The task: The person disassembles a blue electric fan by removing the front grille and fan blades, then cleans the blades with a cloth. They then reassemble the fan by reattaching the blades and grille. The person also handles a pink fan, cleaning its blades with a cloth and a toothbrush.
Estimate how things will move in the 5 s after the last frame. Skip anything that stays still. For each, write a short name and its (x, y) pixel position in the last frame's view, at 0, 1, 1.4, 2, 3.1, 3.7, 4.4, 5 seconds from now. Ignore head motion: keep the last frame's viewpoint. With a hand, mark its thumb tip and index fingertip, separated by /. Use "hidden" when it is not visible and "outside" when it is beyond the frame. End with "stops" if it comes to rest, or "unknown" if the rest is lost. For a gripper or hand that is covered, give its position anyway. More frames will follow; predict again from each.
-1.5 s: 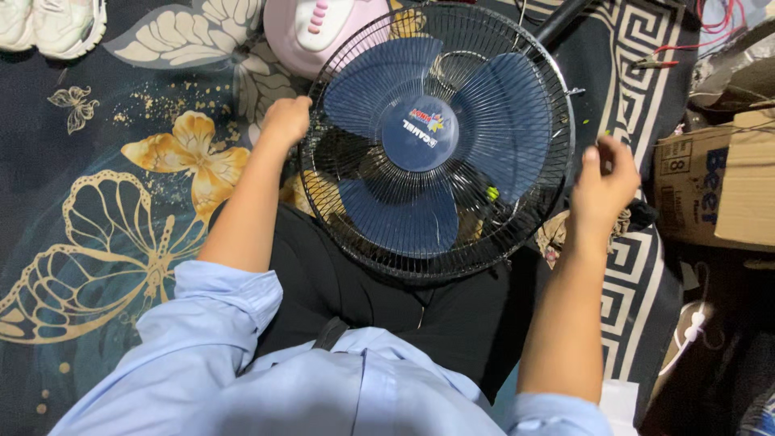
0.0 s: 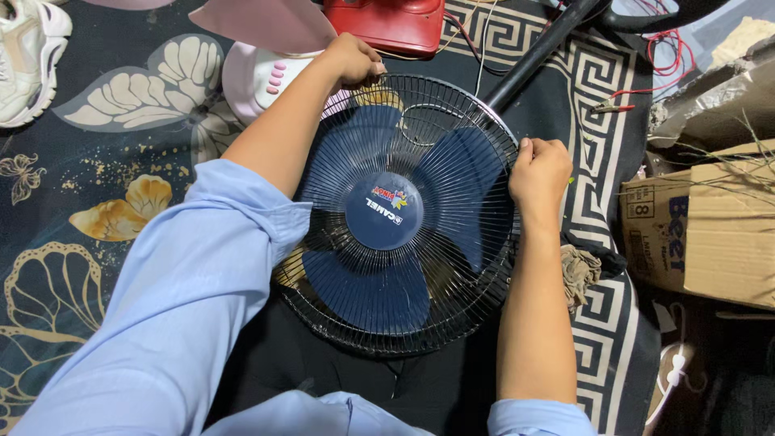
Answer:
blue fan with black grille: (397, 213) (399, 215) (392, 216) (402, 213) (398, 214) (406, 206) (388, 219) (403, 182)
left hand: (382, 69)/(379, 64) (378, 58)/(374, 76) (380, 65)/(369, 74) (534, 144)/(533, 117) (523, 153)/(535, 108) (477, 217)/(490, 174) (386, 263)/(381, 216) (437, 215)/(427, 146)
right hand: (526, 137)/(526, 141) (517, 132)/(522, 131) (531, 134)/(526, 138) (539, 164)/(539, 151) (526, 158)/(517, 152) (540, 248)/(541, 233) (503, 304)/(521, 261) (485, 288)/(486, 280)

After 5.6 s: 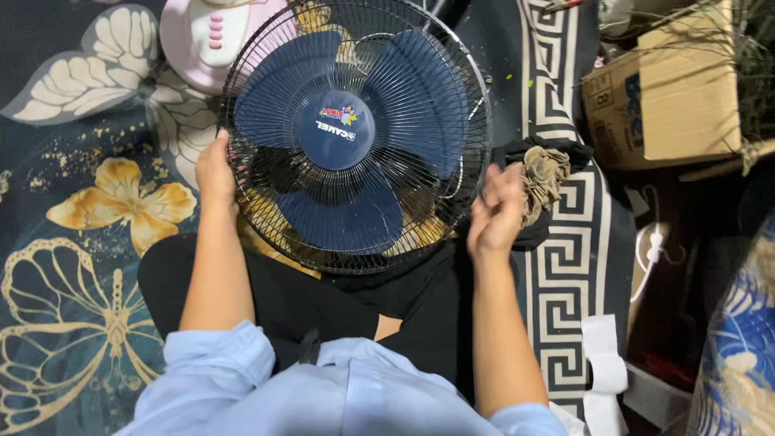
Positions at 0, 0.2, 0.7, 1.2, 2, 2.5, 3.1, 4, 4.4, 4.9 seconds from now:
blue fan with black grille: (354, 131) (359, 136) (362, 146) (355, 141) (354, 142) (356, 143) (347, 140) (351, 136) (361, 131) (365, 137)
left hand: (219, 133)/(232, 145) (204, 136)/(230, 140) (223, 137)/(235, 144) (251, 214)/(267, 202) (313, 267)/(312, 263) (317, 280)/(311, 272) (315, 273)/(314, 262) (316, 261)/(319, 262) (326, 260)/(328, 260) (330, 263)/(330, 262)
right hand: (510, 184)/(511, 164) (524, 169)/(514, 135) (498, 167)/(491, 145) (483, 156)/(483, 133) (484, 165)/(482, 143) (484, 189)/(478, 171) (423, 225)/(389, 210) (425, 222)/(389, 206) (434, 223)/(396, 209) (444, 222)/(428, 216)

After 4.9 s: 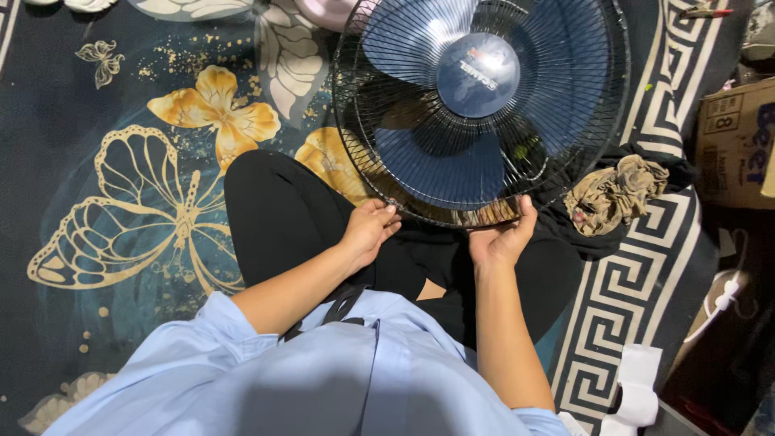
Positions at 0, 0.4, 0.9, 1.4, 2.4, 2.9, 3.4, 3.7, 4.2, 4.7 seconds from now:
blue fan with black grille: (480, 85) (474, 82) (479, 85) (481, 84) (480, 79) (464, 69) (478, 80) (470, 73) (470, 72) (473, 84)
stained beige cloth: (615, 194) (615, 194) (615, 194) (615, 194) (615, 194) (626, 175) (631, 185) (570, 112) (543, 95) (546, 114)
left hand: (393, 205)/(393, 205) (386, 205)/(388, 207) (393, 209)/(394, 214) (394, 207)/(395, 211) (516, 216)/(536, 160) (390, 65)/(385, 16) (442, 158)/(445, 147) (469, 155)/(461, 84) (461, 176)/(397, 71) (467, 182)/(405, 80)
right hand: (528, 198)/(511, 188) (580, 185)/(579, 178) (580, 184)/(578, 171) (580, 185)/(577, 172) (576, 140)/(617, 125) (606, 141)/(614, 133) (660, 168)/(667, 167) (582, 96)/(590, 82) (448, 120)/(428, 106) (458, 122)/(436, 98)

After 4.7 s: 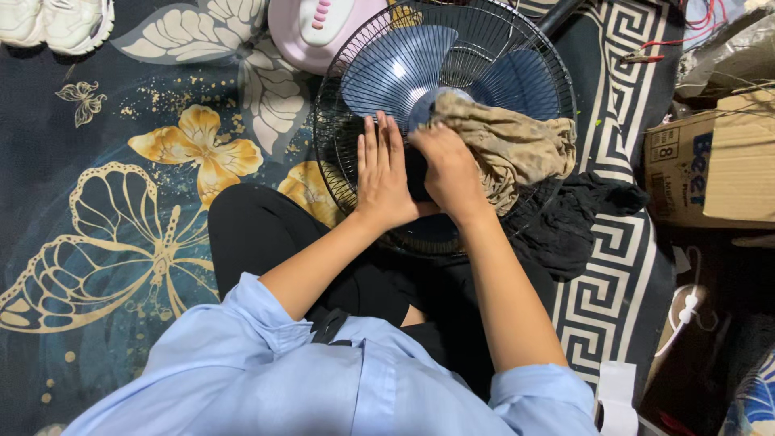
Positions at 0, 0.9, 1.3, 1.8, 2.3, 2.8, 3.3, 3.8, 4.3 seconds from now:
blue fan with black grille: (443, 119) (446, 109) (434, 124) (423, 112) (432, 104) (436, 127) (473, 111) (547, 30) (608, 18)
stained beige cloth: (506, 143) (579, 235) stops
black cloth: (575, 218) (551, 175) (545, 183) (538, 192) stops
left hand: (444, 205)/(385, 117) (349, 178)/(361, 170) (344, 194)/(336, 174) (333, 171)/(326, 150) (334, 173)/(314, 135) (351, 208)/(337, 175) (383, 172)/(377, 159) (464, 88)/(452, 78) (480, 65)/(463, 61)
right hand: (432, 151)/(413, 131) (603, 156)/(617, 139) (546, 55)/(533, 28) (509, 64)/(509, 49) (579, 68)/(555, 68) (558, 166)/(557, 159) (571, 164)/(579, 168) (562, 115)/(633, 97) (522, 107)/(562, 67)

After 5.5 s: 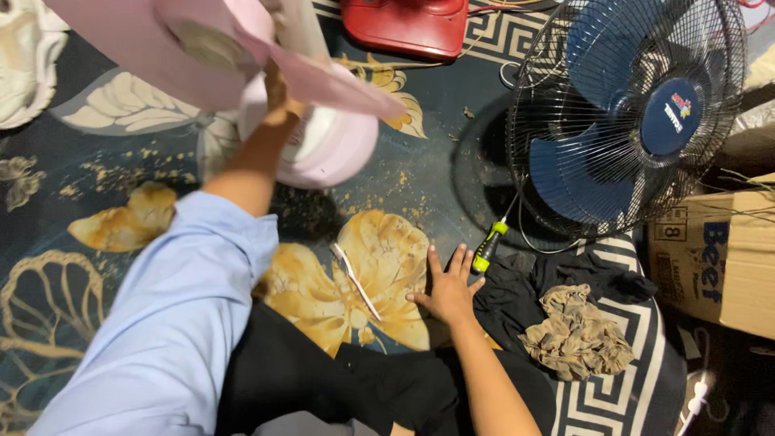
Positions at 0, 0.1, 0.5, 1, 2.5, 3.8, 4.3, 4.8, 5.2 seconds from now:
pink fan without grille: (291, 79) (291, 94) (315, 168) (336, 176) (368, 251) (347, 272) (347, 267) (348, 258) (355, 256)
stained beige cloth: (576, 334) (576, 334) (576, 334) (576, 334) (576, 334) (636, 422) (420, 339) (578, 322) (598, 380)
left hand: (320, 80)/(292, 49) (328, 105)/(301, 75) (369, 177)/(342, 146) (372, 190)/(345, 158) (371, 238)/(388, 206) (351, 252)/(353, 231) (356, 251)/(358, 238) (362, 286)/(342, 252) (392, 310)/(322, 252)
right hand: (407, 301)/(433, 249) (407, 301)/(433, 248) (409, 307)/(425, 270) (451, 302)/(452, 291) (509, 307)/(516, 311) (675, 397)/(692, 392) (413, 328)/(428, 322) (737, 339)/(743, 346) (435, 300)/(439, 258)

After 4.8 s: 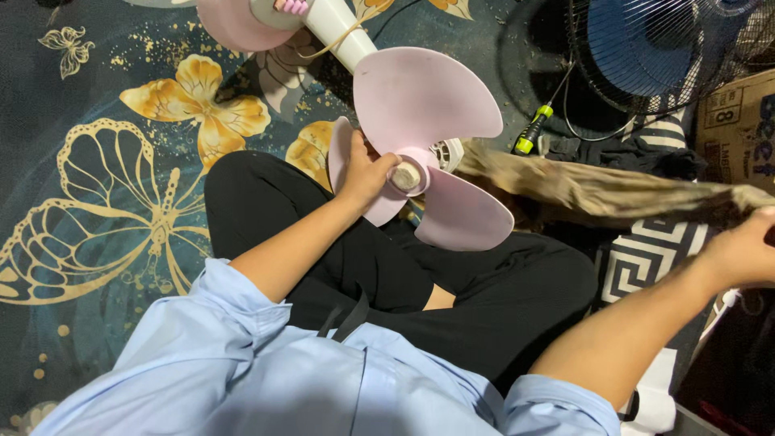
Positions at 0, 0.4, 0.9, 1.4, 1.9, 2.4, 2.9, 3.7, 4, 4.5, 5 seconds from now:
pink fan without grille: (387, 115) (392, 112) (434, 106) (435, 107) (434, 103) (432, 86) (432, 84) (430, 99) (423, 106) (407, 111) (410, 112)
stained beige cloth: (605, 191) (602, 214) stops
left hand: (398, 156)/(379, 130) (425, 182)/(361, 127) (471, 154)/(463, 65) (447, 155)/(446, 121) (446, 147)/(426, 127) (455, 148)/(435, 131) (450, 152)/(429, 137) (440, 158)/(415, 140) (396, 143)/(383, 114) (362, 100)/(356, 101) (360, 97)/(356, 100)
right hand: (772, 210)/outside (465, 175)/(472, 139) (504, 156)/(500, 145) (464, 184)/(460, 173) (445, 180)/(447, 179) (444, 177)/(443, 182) (437, 186)/(449, 193) (442, 190)/(459, 197) (456, 193)/(474, 174) (430, 161)/(452, 161) (422, 147)/(437, 177)

